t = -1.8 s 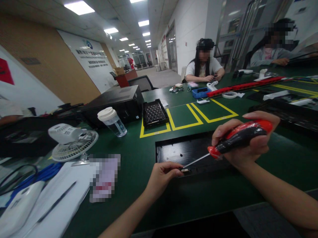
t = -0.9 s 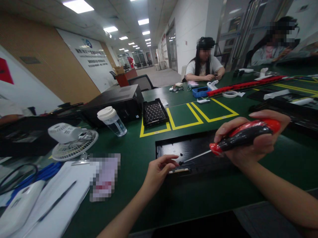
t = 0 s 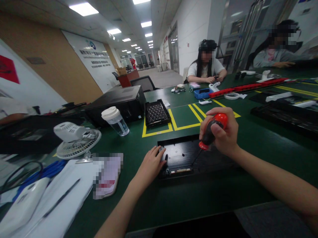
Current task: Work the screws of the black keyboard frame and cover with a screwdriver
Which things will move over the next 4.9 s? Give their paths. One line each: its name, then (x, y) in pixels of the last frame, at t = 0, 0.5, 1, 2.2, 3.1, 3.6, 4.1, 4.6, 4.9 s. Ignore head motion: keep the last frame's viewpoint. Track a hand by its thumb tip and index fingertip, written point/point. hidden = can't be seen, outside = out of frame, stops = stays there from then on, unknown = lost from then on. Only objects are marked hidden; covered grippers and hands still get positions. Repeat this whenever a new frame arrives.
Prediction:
red and black screwdriver: (210, 134) (208, 138) (204, 140) (199, 142) (195, 144) (193, 144) stops
right hand: (211, 126)/(210, 116) (208, 132)/(205, 121) (204, 134)/(201, 123) (193, 139)/(191, 127) (182, 152)/(187, 134) (189, 147)/(183, 132) (197, 135)/(183, 130) (196, 135)/(184, 130) (194, 137)/(184, 131)

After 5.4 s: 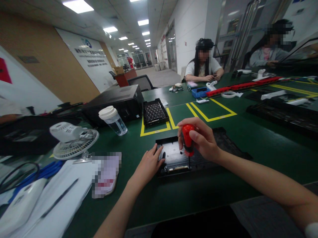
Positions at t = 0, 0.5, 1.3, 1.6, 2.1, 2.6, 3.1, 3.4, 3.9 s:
right hand: (190, 134)/(180, 127) (188, 136)/(182, 127) (185, 139)/(192, 129) (183, 139)/(195, 128) (180, 140)/(191, 127) (194, 134)/(183, 128) (193, 133)/(184, 126) (193, 133)/(186, 126) (190, 133)/(187, 123)

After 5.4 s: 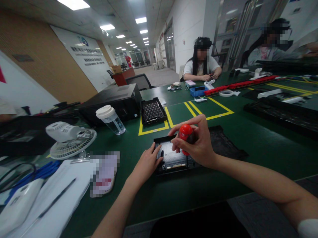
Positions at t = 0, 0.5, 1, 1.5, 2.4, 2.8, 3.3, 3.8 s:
right hand: (173, 143)/(187, 127) (171, 143)/(186, 127) (191, 129)/(184, 122) (192, 129)/(180, 126) (186, 129)/(183, 123) (183, 133)/(186, 126) (179, 135)/(188, 127) (176, 138)/(189, 127)

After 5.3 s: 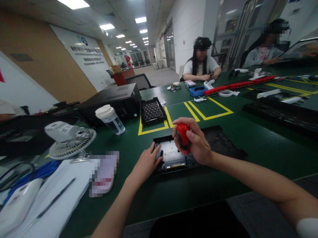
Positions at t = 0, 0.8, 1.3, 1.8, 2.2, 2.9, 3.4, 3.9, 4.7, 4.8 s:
red and black screwdriver: (183, 139) (182, 139) (183, 140) (183, 141) (183, 141) (184, 141) (185, 141) (186, 141) (190, 139) (190, 139)
right hand: (187, 133)/(176, 124) (185, 136)/(175, 126) (184, 138)/(175, 127) (184, 138)/(176, 126) (182, 140)/(176, 127) (179, 141)/(177, 127) (178, 142)/(178, 127) (178, 141)/(182, 128) (177, 140)/(188, 128) (177, 139)/(187, 127)

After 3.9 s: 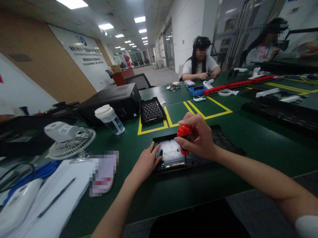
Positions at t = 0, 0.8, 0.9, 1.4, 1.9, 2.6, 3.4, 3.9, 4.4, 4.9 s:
right hand: (176, 140)/(180, 127) (176, 139)/(186, 127) (175, 138)/(185, 126) (174, 137)/(178, 131) (189, 126)/(179, 130) (186, 126)/(176, 127) (185, 133)/(183, 128) (184, 136)/(184, 128) (180, 136)/(186, 129) (176, 139)/(188, 131)

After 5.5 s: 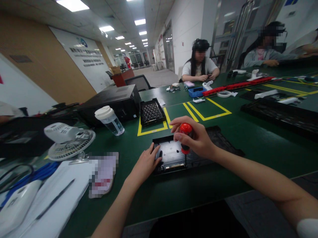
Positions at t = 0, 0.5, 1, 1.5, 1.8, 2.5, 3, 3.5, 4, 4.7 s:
right hand: (175, 136)/(171, 126) (178, 134)/(176, 126) (189, 124)/(180, 128) (187, 125)/(177, 128) (185, 130)/(176, 129) (186, 133)/(184, 128) (181, 138)/(188, 130) (177, 140)/(187, 130) (175, 141)/(175, 128) (188, 126)/(175, 129)

